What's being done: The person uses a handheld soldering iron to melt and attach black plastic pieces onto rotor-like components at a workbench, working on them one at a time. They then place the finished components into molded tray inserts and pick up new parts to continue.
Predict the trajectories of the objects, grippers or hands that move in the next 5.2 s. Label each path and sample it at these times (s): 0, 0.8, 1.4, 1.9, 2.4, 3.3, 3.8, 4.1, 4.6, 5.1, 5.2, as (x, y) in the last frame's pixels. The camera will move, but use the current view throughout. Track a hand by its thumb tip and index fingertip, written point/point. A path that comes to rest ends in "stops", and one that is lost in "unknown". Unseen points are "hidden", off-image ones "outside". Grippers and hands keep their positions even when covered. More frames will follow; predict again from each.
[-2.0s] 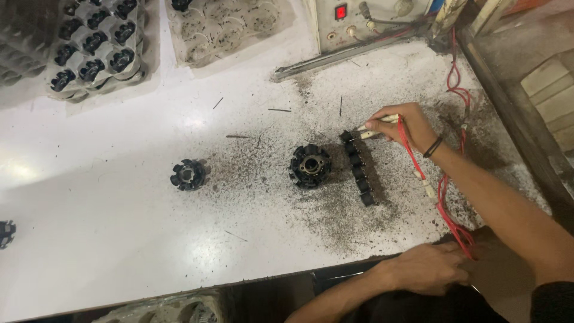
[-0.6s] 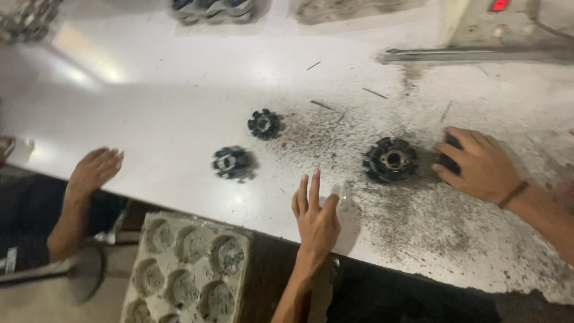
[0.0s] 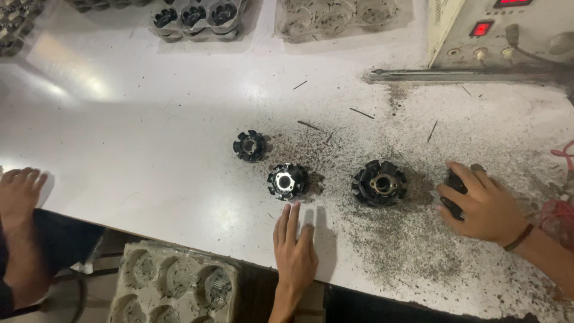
bunch of small black plastic coils: (457, 190) (429, 93) (407, 18) stops
black notched rotor-like core: (249, 145) (249, 145) (249, 145) (249, 145) (276, 136) (309, 147) stops
black notched rotor-like core: (287, 181) (287, 181) (287, 181) (316, 162) (342, 158) (342, 158) (342, 158) (342, 158) (342, 158) (333, 160) (339, 160)
black notched rotor-like core: (380, 183) (380, 183) (380, 183) (375, 149) (392, 140) (402, 138) (402, 138) (402, 138) (397, 146) (391, 149) (428, 140)
thin solder wire: hidden hidden hidden hidden hidden (253, 282) (262, 216) (268, 208) (270, 217) stops
left hand: (305, 231)/(309, 230) (126, 188)/(124, 173) (129, 193)/(129, 188) (321, 158)/(324, 148) (272, 126)/(272, 116) (271, 252)/(272, 249) (261, 228)/(266, 230) (264, 224)/(268, 224) (263, 217)/(257, 226) (371, 177)/(352, 162) (360, 173)/(342, 158)
right hand: (439, 204)/(442, 186) (392, 42)/(401, 35) (358, 137)/(353, 119) (364, 170)/(363, 124) (382, 159)/(387, 112) (280, 226)/(280, 223) (283, 162)/(281, 163) (332, 155)/(330, 142) (386, 171)/(391, 120) (384, 166)/(392, 127) (418, 152)/(427, 121)

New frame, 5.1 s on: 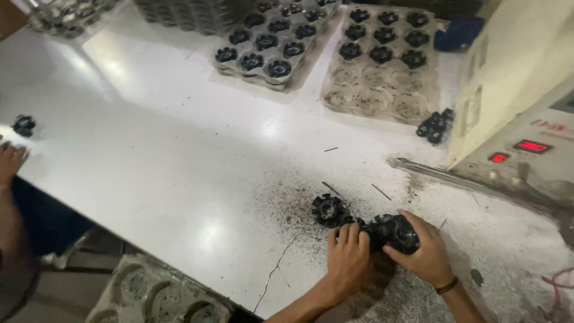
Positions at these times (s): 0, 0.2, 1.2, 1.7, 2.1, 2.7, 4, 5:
black notched rotor-like core: (352, 233) (357, 234) (354, 246) stops
black notched rotor-like core: hidden hidden (391, 236) (391, 236) (391, 236) (391, 236) (391, 236) outside
black notched rotor-like core: (401, 233) (436, 236) (439, 228) (439, 228) (439, 228) (439, 240) (492, 275) (503, 278)
black notched rotor-like core: hidden (394, 233) (478, 259) (477, 262) (482, 244) (498, 234) stops
black notched rotor-like core: hidden hidden outside outside (451, 312) (463, 264) outside (496, 322)
left hand: (377, 253)/(363, 235) (368, 246)/(354, 227) outside/(447, 310) (455, 282)/(468, 263) (458, 262)/(469, 243) (428, 257)/(445, 220) (468, 293)/(476, 272) outside
right hand: (390, 246)/(405, 212) (424, 242)/(438, 217) (488, 304)/(480, 288) outside (442, 322)/(453, 318) (454, 281)/(466, 272) outside/(479, 322) outside

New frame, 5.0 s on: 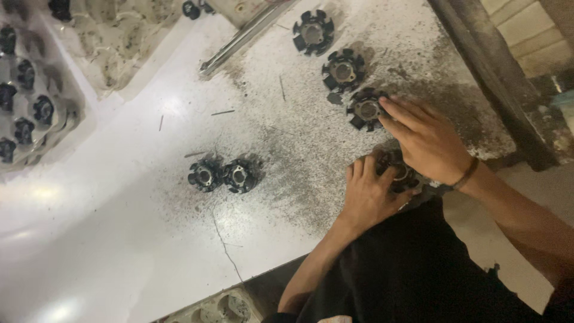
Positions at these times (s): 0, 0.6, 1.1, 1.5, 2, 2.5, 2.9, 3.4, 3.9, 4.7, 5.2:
black notched rotor-like core: (205, 175) (205, 175) (205, 175) (205, 175) (320, 171) (317, 145) (315, 137) stops
black notched rotor-like core: (239, 175) (239, 175) (236, 173) (296, 155) (277, 117) (280, 107) (291, 104) stops
black notched rotor-like core: (396, 170) (400, 145) stops
thin solder wire: (224, 247) (224, 247) (224, 247) (224, 247) (224, 247) (224, 247) (224, 247) (260, 212) (298, 176) (449, 193) (448, 184)
left hand: (410, 196)/(392, 172) (365, 138)/(363, 116) (267, 169)/(244, 165) (265, 168)/(255, 156) (344, 176)/(322, 167) (301, 125)/(287, 107) (307, 127)/(294, 104) (206, 216)/(206, 216) (291, 179)/(294, 176) (430, 194)/(433, 191) (438, 183)/(440, 184)
right hand: (397, 136)/(383, 115) (382, 172)/(403, 150) (394, 172)/(409, 148) (311, 170)/(304, 149) (305, 135)/(299, 120) (324, 168)/(320, 144) (318, 163)/(325, 142) (500, 145)/(494, 135) outside outside outside

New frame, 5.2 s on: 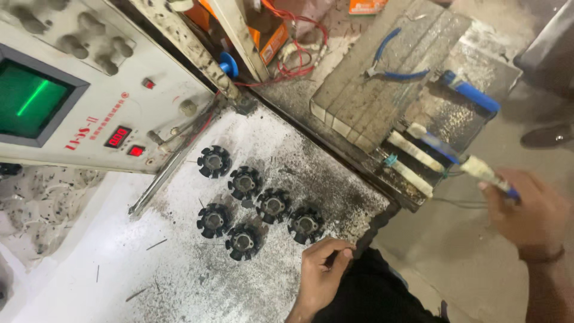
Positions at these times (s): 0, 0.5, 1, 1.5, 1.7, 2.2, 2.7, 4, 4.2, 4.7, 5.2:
thin solder wire: (345, 250) (322, 250) (301, 250) (313, 244) (316, 243) (292, 234) (267, 225) (222, 198) (229, 196) (246, 191) hidden
soldering iron with blue and cream handle: (480, 170) (316, 227) (404, 246) (410, 240) (407, 239) (372, 232) (362, 209) (307, 179) (306, 176) (298, 179) (300, 152)
left hand: (348, 248)/(350, 248) (322, 237)/(326, 232) (300, 257)/(301, 247) (313, 253)/(310, 249) (317, 252)/(313, 247) (310, 259)/(305, 247) (273, 236)/(272, 221) (236, 202)/(232, 184) (247, 201)/(247, 191) (253, 193)/(255, 187) (240, 201)/(243, 189)
right hand: (478, 183)/(494, 179) (341, 286)/(335, 251) (399, 249)/(390, 238) (398, 245)/(390, 231) (395, 244)/(387, 228) (364, 241)/(356, 225) (350, 207)/(349, 201) (297, 177)/(297, 170) (295, 177)/(296, 169) (287, 182)/(285, 170) (283, 153)/(283, 152)

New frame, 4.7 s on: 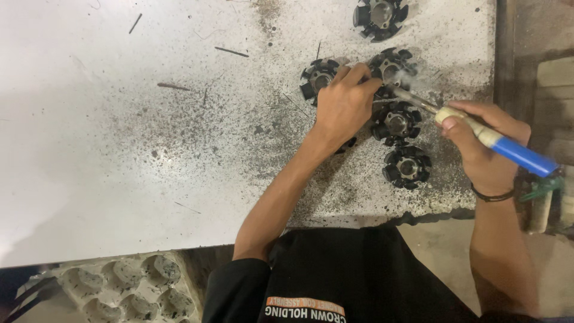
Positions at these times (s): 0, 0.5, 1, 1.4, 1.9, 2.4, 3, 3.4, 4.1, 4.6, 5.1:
thin solder wire: (386, 86) hidden hidden hidden hidden (361, 6) (332, 57) (312, 91) hidden hidden (328, 139)
soldering iron with blue and cream handle: (478, 131) (514, 105) (472, 55) (476, 49) (460, 13) (444, 13) (428, 126) (402, 129) (385, 120) (406, 175) (401, 191)
left hand: (367, 89)/(377, 85) (357, 87)/(375, 78) (347, 25)/(360, 12) (354, 26)/(361, 19) (359, 19)/(364, 15) (353, 9)/(358, 4) (297, 87)/(303, 78) (300, 95)/(304, 87) (304, 95)/(307, 85) (286, 128)/(292, 122) (315, 144)/(320, 139)
right hand: (445, 118)/(452, 104) (481, 86)/(474, 82) (447, 44)/(448, 35) (446, 40)/(449, 29) (423, 12)/(429, 6) (409, 16)/(422, 10) (415, 116)/(413, 96) (384, 124)/(386, 108) (359, 113)/(363, 95) (394, 165)/(396, 148) (380, 183)/(385, 162)

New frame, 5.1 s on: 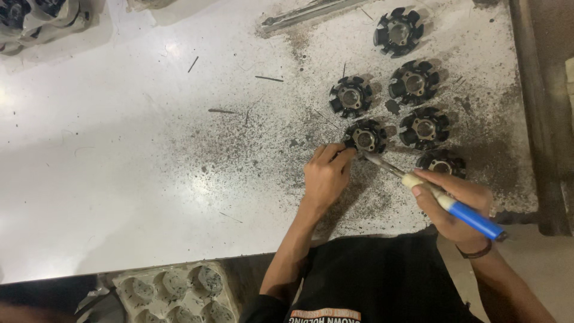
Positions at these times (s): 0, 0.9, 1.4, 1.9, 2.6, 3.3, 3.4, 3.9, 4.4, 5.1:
thin solder wire: (359, 152) hidden hidden hidden hidden hidden hidden (337, 102) (339, 99) hidden
soldering iron with blue and cream handle: (437, 195) (434, 180) (427, 180) (427, 176) (428, 174) (457, 125) (431, 107) (419, 117) stops
left hand: (346, 157)/(351, 152) (339, 152)/(345, 142) (341, 150)/(343, 146) (339, 152)/(347, 142) (339, 148)/(344, 143) (334, 129)/(343, 120) (331, 97)/(337, 84) (329, 107)/(330, 101) (332, 102)/(330, 101) (331, 110)/(333, 106)
right hand: (414, 188)/(417, 168) (415, 178)/(414, 159) (410, 180)/(409, 161) (409, 173)/(409, 155) (411, 171)/(411, 152) (433, 117)/(430, 107) (415, 108)/(415, 89) (404, 116)/(402, 101) (403, 116)/(399, 101) (406, 113)/(403, 98)

